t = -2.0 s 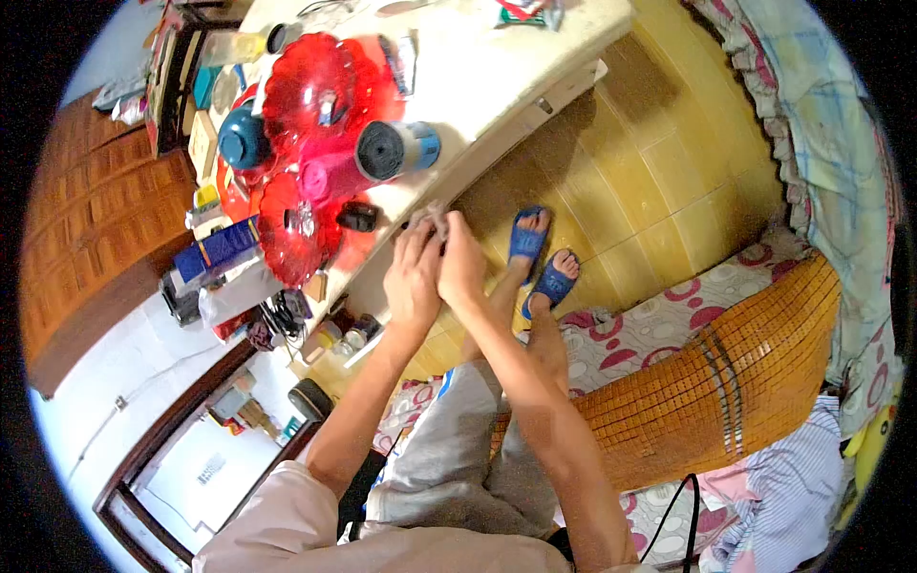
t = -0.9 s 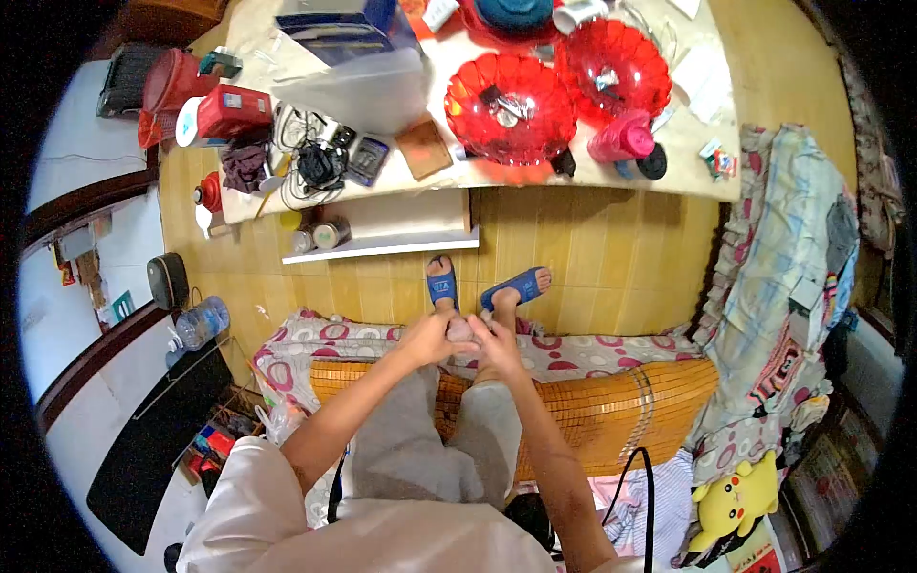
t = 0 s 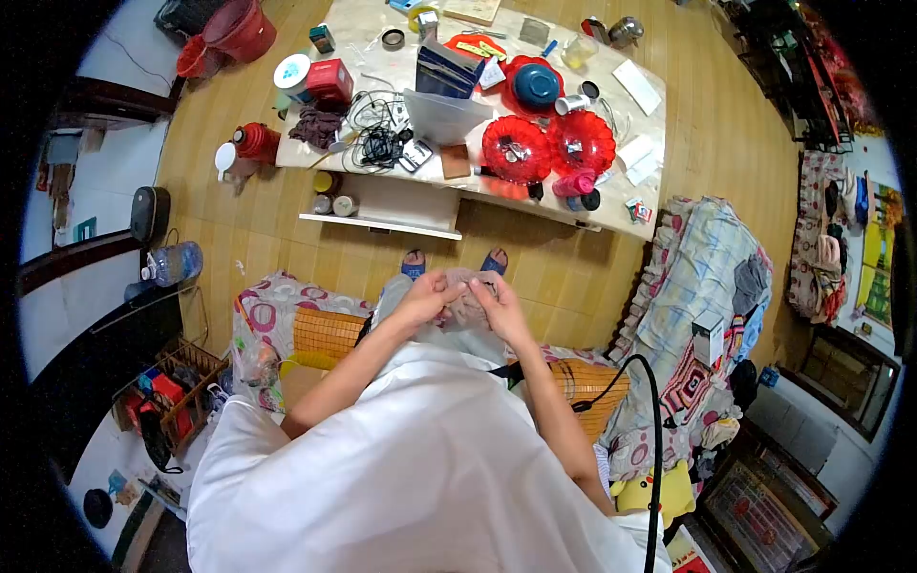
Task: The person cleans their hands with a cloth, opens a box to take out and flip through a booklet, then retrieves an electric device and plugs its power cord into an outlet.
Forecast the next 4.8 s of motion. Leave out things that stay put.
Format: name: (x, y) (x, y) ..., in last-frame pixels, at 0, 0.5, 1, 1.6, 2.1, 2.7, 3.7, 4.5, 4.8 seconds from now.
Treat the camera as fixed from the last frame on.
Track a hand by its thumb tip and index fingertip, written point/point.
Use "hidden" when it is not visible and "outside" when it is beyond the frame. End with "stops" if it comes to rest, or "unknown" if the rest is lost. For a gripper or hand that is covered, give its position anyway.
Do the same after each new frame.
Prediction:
gray-brown cloth: (463, 298) (540, 261) (548, 269) (601, 243) (629, 220) (612, 200) stops
pink roll of trash bags: (575, 183) (575, 183) (575, 183) (575, 183) (575, 183) (575, 183) (601, 187) (619, 261) (580, 308)
black roll of trash bags with blue label: (585, 201) (585, 201) (585, 201) (585, 201) (585, 201) (585, 201) (611, 196) (660, 247) (628, 319)
left hand: (464, 278)/(463, 277) (549, 242)/(545, 259) (570, 277)/(562, 262) (626, 240)/(623, 239) (618, 223)/(605, 216) (592, 182)/(588, 155) (601, 186)/(606, 171) (621, 237)/(627, 236) (603, 297)/(586, 285)
right hand: (473, 280)/(471, 275) (583, 255)/(588, 244) (577, 276)/(582, 257) (630, 251)/(634, 232) (646, 215)/(650, 216) (604, 211)/(610, 192) (610, 201)/(618, 176) (672, 223)/(647, 227) (637, 307)/(615, 306)

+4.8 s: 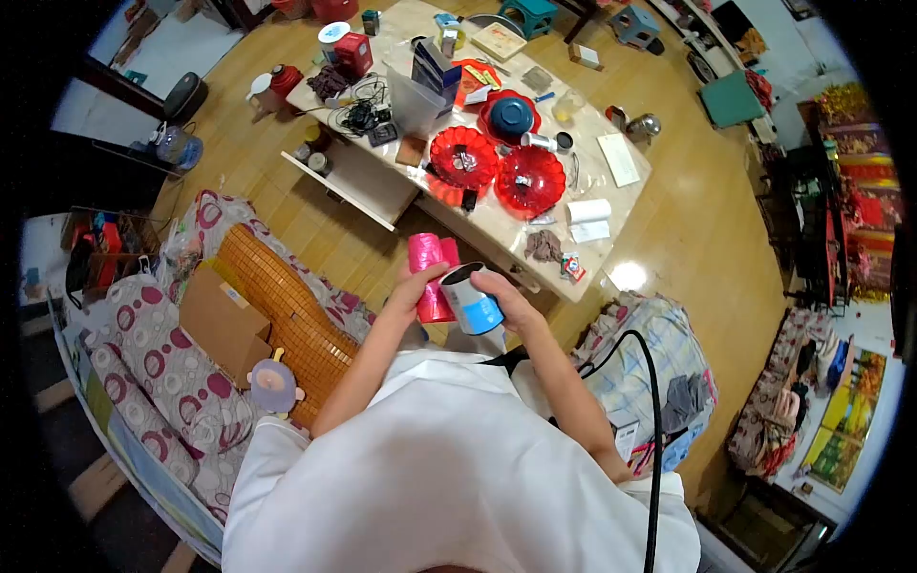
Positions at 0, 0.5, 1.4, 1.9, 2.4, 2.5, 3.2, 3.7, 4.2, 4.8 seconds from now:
pink roll of trash bags: (430, 275) (428, 283) (540, 273) (524, 216) (513, 213) (516, 208) (509, 204) stops
black roll of trash bags with blue label: (471, 298) (464, 323) (579, 297) (533, 230) (523, 222) stops
left hand: (449, 260)/(441, 249) (449, 274)/(438, 262) (568, 263)/(547, 243) (535, 210)/(537, 190) (517, 207)/(525, 189) (522, 201)/(530, 182) (652, 302)/(652, 289) (695, 304)/(695, 299) (731, 226)/(729, 221) (705, 134)/(699, 132)
right hand: (473, 269)/(457, 273) (456, 305)/(453, 302) (600, 269)/(582, 271) (534, 228)/(548, 210) (529, 220)/(542, 203) (534, 216)/(547, 201) (662, 270)/(650, 270) (705, 275)/(694, 276) (734, 201)/(723, 203) (694, 114)/(688, 129)

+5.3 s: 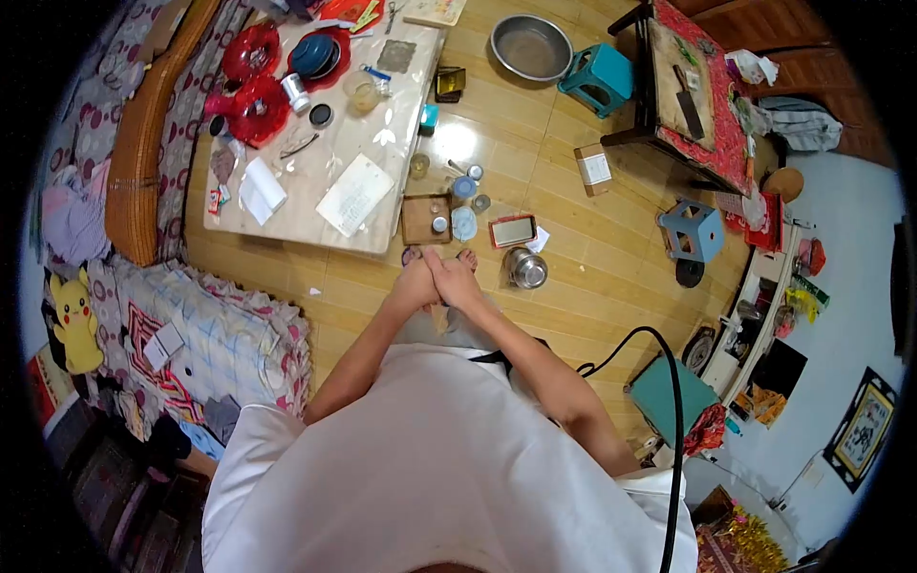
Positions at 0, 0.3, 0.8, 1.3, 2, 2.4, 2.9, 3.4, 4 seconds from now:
white cabinet door: hidden hidden hidden hidden hidden hidden (401, 201) (417, 222) (419, 247)
left hand: (443, 285)/(442, 283) (431, 294)/(429, 295) (416, 266)/(418, 261) (429, 173)/(428, 169) (418, 184)/(413, 182) (397, 195)/(389, 196) (414, 201)/(408, 200) (430, 227)/(424, 226) (431, 256)/(424, 254)
right hand: (430, 245)/(433, 271) (411, 262)/(421, 292) (387, 239)/(408, 262) (419, 164)/(424, 172) (405, 170)/(401, 164) (394, 184)/(388, 183) (413, 196)/(410, 193) (432, 227)/(428, 228) (445, 260)/(440, 260)

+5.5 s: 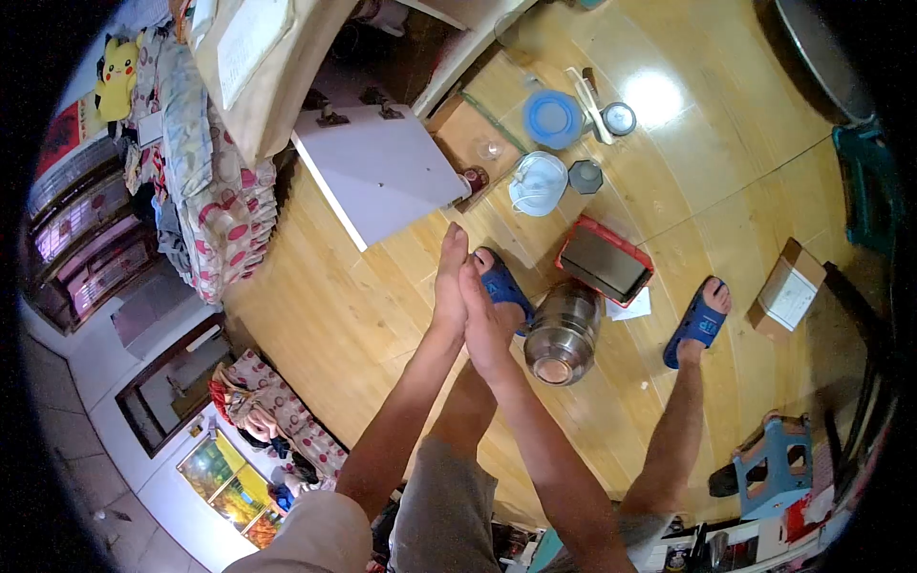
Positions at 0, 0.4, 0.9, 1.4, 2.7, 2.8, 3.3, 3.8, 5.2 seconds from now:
left hand: (453, 235)/(451, 221) (372, 360)/(402, 321) (205, 499)/(244, 463) (109, 465)/(118, 448) unknown
right hand: (469, 263)/(464, 243) (380, 340)/(384, 331) (193, 460)/(199, 416) (105, 436)/(118, 416) unknown

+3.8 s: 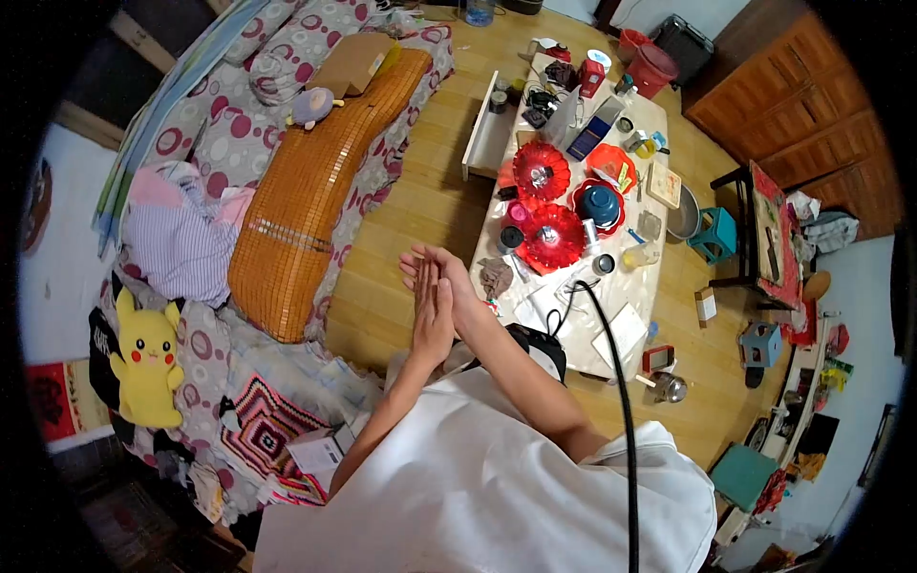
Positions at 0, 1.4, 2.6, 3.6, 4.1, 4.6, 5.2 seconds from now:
pink roll of trash bags: (517, 213) hidden (496, 103) (498, 129) (498, 152) stops
black roll of trash bags with blue label: (510, 238) (507, 240) (480, 141) (481, 164) (481, 152) stops
right hand: (430, 244)/(416, 245) (523, 225)/(524, 251) (486, 137)/(486, 151) (479, 166)/(484, 172) (476, 162)/(478, 166) (469, 166)/(469, 167) (488, 149)/(482, 146)

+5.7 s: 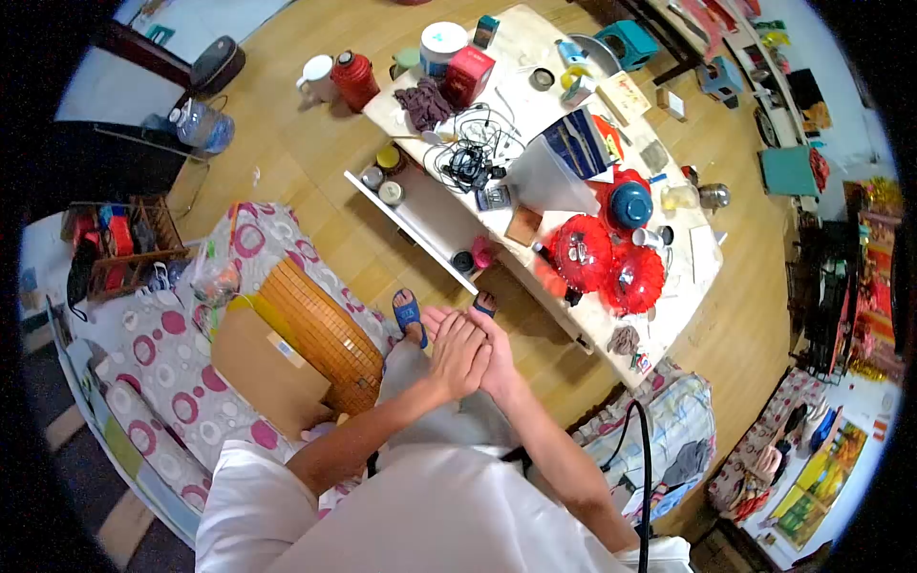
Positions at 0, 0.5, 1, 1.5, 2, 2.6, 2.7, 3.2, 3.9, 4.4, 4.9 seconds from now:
blue cardboard box: (576, 143) (576, 143) (576, 143) (576, 143) (576, 143) (576, 143) (576, 143) (593, 138) (594, 161) (542, 185) (521, 216)
left hand: (488, 352)/(482, 327) (320, 534)/(322, 540) outside (626, 400)/(639, 381) (624, 322)/(628, 306) (603, 212)/(599, 181) (608, 193)/(597, 174) (620, 144)/(607, 141) (602, 131)/(578, 111) (541, 127)/(530, 85) (468, 172)/(493, 128)
right hand: (473, 306)/(442, 304) outside outside (628, 472)/(611, 447) (662, 284)/(628, 314) (597, 126)/(569, 197) (605, 124)/(595, 188) (628, 145)/(630, 142) (647, 174)/(646, 166) (639, 219)/(642, 200) (613, 248)/(621, 225)

